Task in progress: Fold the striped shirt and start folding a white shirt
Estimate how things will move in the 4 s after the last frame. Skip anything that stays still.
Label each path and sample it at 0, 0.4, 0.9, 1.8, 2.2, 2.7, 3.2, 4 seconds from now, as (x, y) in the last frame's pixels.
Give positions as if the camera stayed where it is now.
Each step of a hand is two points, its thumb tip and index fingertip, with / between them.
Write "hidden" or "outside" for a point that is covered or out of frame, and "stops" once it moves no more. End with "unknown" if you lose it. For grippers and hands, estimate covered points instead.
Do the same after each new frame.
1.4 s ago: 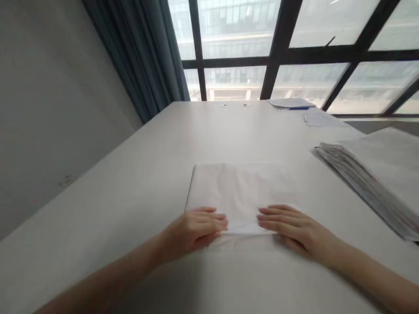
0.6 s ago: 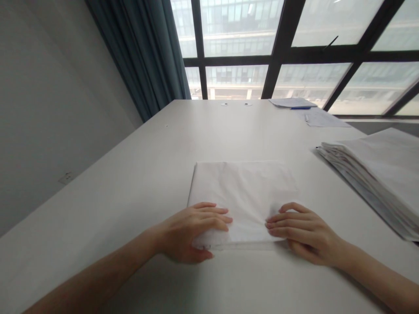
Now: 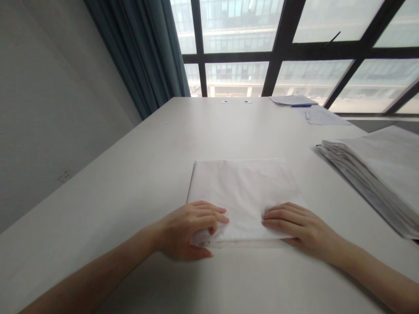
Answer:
left hand: (213, 259)/(213, 242) (216, 235)/(210, 236) (206, 202)/(216, 197) (208, 207)/(219, 192) (210, 211)/(219, 192) (217, 221)/(228, 213) (222, 253)/(243, 245) (219, 214)/(230, 204)
right hand: (280, 242)/(262, 226) (287, 226)/(270, 215) (283, 236)/(271, 222) (281, 230)/(274, 224) (279, 224)/(275, 225) (282, 234)/(286, 245) (273, 220)/(261, 213) (272, 229)/(253, 214)

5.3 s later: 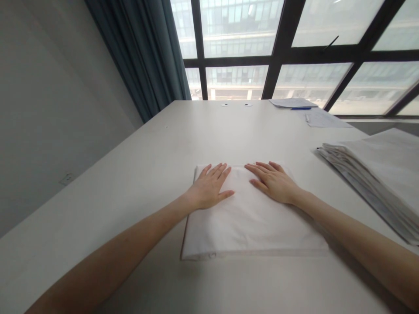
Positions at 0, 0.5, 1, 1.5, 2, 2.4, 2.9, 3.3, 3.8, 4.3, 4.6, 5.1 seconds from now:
folded white shirt: (246, 207) (248, 207) (248, 207) (249, 211) (250, 212) (251, 213) (252, 214) (252, 215) (252, 218) stops
left hand: (234, 191)/(231, 170) (216, 187)/(213, 168) (202, 172)/(199, 156) (201, 176)/(215, 173) (200, 163)/(207, 164) (203, 165)/(205, 166) (201, 165)/(206, 166) (202, 164)/(206, 164) (209, 175)/(211, 163) (210, 175)/(212, 168) (208, 172)/(211, 168) (207, 168)/(211, 168)
right hand: (251, 180)/(245, 167) (272, 177)/(270, 162) (284, 168)/(285, 152) (285, 162)/(281, 160) (291, 161)/(290, 165) (293, 160)/(292, 167) (291, 161)/(291, 167) (290, 163)/(287, 165) (283, 172)/(281, 164) (280, 173)/(279, 167) stops

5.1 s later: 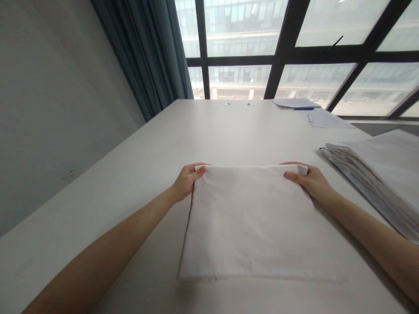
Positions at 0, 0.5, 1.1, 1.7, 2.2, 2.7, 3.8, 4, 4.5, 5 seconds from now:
folded white shirt: (255, 220) (256, 222) (263, 234) (264, 232) (262, 236) (255, 235) (248, 227) (248, 227) (250, 222) (249, 218)
left hand: (209, 168)/(213, 168) (215, 175)/(214, 169) (222, 188)/(226, 182) (228, 196)/(226, 199) (227, 194)/(222, 197) (221, 188)/(211, 189) (211, 175)/(209, 175) (208, 171)/(210, 167) (206, 167)/(209, 164) (218, 181)/(221, 169)
right hand: (284, 173)/(282, 167) (285, 173)/(284, 164) (272, 192)/(277, 187) (265, 194)/(275, 189) (270, 188)/(287, 188) (276, 182)/(294, 184) (286, 166)/(282, 164) (281, 170)/(279, 176) (286, 167)/(286, 175) (287, 167)/(286, 169)

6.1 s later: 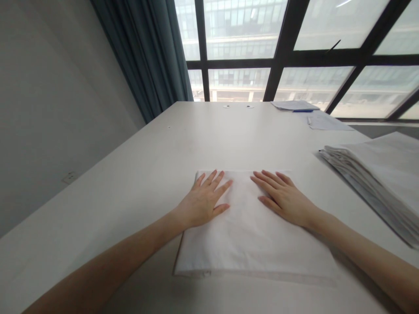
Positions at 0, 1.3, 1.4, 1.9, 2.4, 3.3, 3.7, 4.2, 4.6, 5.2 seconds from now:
folded white shirt: (248, 220) (246, 208) (246, 208) (244, 210) (248, 215) (234, 226) (233, 229) (226, 234) (229, 234) (226, 227)
left hand: (228, 205)/(231, 182) (240, 203)/(233, 178) (238, 204)/(234, 180) (221, 244)/(237, 218) (228, 220)/(224, 191) (235, 198)/(240, 179) (223, 184)/(225, 167) (222, 183)/(227, 170) (237, 236)/(248, 220) (247, 289)/(269, 263)
right hand: (260, 197)/(251, 178) (263, 226)/(252, 200) (267, 234)/(255, 206) (270, 245)/(256, 210) (272, 281)/(259, 236) (255, 207)/(244, 188) (260, 231)/(246, 205) (281, 300)/(250, 266) (262, 213)/(247, 197) (241, 181)/(233, 167)

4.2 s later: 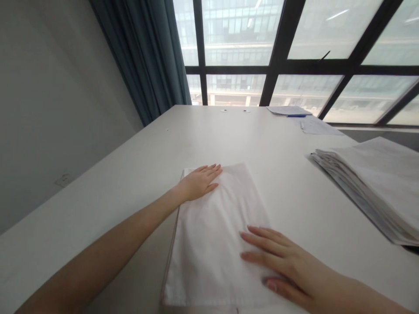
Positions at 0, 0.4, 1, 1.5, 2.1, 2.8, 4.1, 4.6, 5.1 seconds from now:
left hand: (218, 184)/(223, 171) (231, 232)/(241, 218) (239, 279)/(259, 255) (214, 204)/(218, 187) (197, 187)/(199, 174) (189, 171)/(187, 162) (190, 172)/(192, 172) (187, 168)/(189, 165) (183, 167)/(183, 174)
right hand: (269, 288)/(242, 259) (255, 211)/(241, 196) (236, 181)/(229, 169) (238, 176)/(232, 167) (242, 170)/(240, 158) (248, 168)/(242, 156) (251, 157)/(252, 157) (248, 161)/(251, 164) (247, 161)/(250, 164)

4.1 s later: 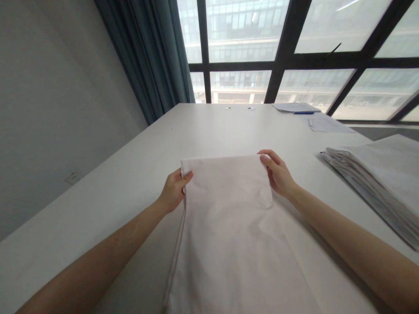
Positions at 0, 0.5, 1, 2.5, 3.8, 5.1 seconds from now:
folded white shirt: (231, 232) (229, 235) (229, 236) (231, 237) (232, 236) (236, 239)
left hand: (196, 172)/(197, 172) (192, 168)/(194, 164) (188, 167)/(188, 174) (192, 169)/(189, 168) (198, 176)/(195, 168) (183, 165)/(196, 170)
right hand: (260, 157)/(260, 156) (257, 161)/(259, 164) (255, 161)/(258, 164) (249, 170)/(246, 165) (247, 175)/(246, 166) (250, 178)/(250, 174)

